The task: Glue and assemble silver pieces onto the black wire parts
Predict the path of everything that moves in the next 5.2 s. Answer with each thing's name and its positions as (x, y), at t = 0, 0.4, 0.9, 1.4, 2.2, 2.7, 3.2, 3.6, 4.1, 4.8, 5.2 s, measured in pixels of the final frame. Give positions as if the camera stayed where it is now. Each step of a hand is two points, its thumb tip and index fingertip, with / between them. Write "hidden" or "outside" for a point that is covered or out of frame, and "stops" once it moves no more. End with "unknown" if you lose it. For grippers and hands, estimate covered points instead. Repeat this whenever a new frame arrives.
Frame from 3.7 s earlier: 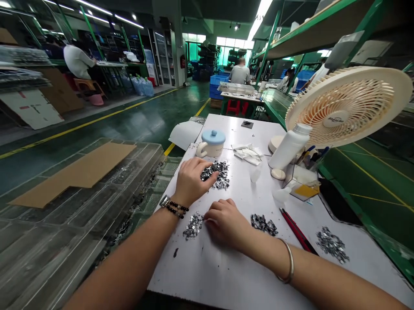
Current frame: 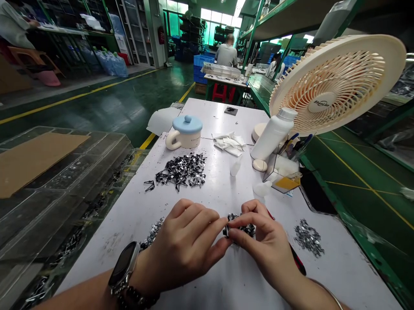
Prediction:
black wire part: (226, 232) (226, 232) (226, 231) (227, 233) (228, 238) (230, 237) (228, 236) (227, 237) (229, 232) (236, 238) (238, 243)
small silver piece: (228, 230) (228, 230) (228, 230) (228, 231) (230, 235) (230, 232) (228, 232) (227, 232) (231, 235) (238, 239) (241, 245)
left hand: (225, 236)/(227, 224) (225, 237)/(227, 226) (226, 236)/(228, 224) (227, 237)/(228, 228) (229, 245)/(228, 233) (234, 248)/(227, 232) (234, 244)/(227, 231) (232, 244)/(226, 233) (233, 242)/(226, 230) (237, 248)/(232, 232) (229, 246)/(237, 236)
right hand: (229, 229)/(230, 227) (230, 229)/(232, 229) (228, 231)/(230, 229) (228, 231)/(231, 233) (229, 237)/(231, 239) (232, 232)/(232, 236) (229, 230)/(230, 236) (228, 231)/(229, 238) (254, 221)/(245, 215) (247, 237)/(251, 243) (256, 238)/(253, 248)

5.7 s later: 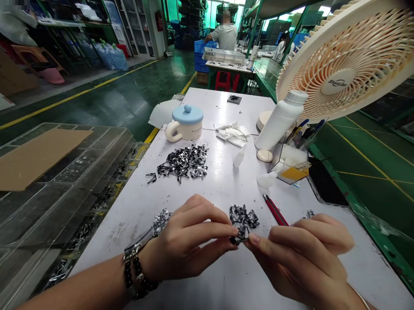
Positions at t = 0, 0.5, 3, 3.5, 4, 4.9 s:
black wire part: (239, 238) (239, 238) hidden (232, 233) stops

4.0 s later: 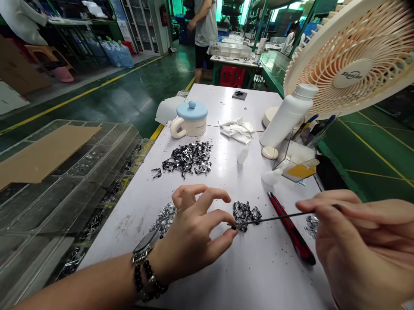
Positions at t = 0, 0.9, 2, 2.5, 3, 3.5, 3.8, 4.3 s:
left hand: (232, 223)/(232, 227) (232, 222)/(233, 228) (230, 222)/(230, 224) (234, 226)/(235, 227) (232, 225)/(237, 231) (230, 226)/(237, 228) (230, 229)/(236, 230) (233, 225)/(239, 220)

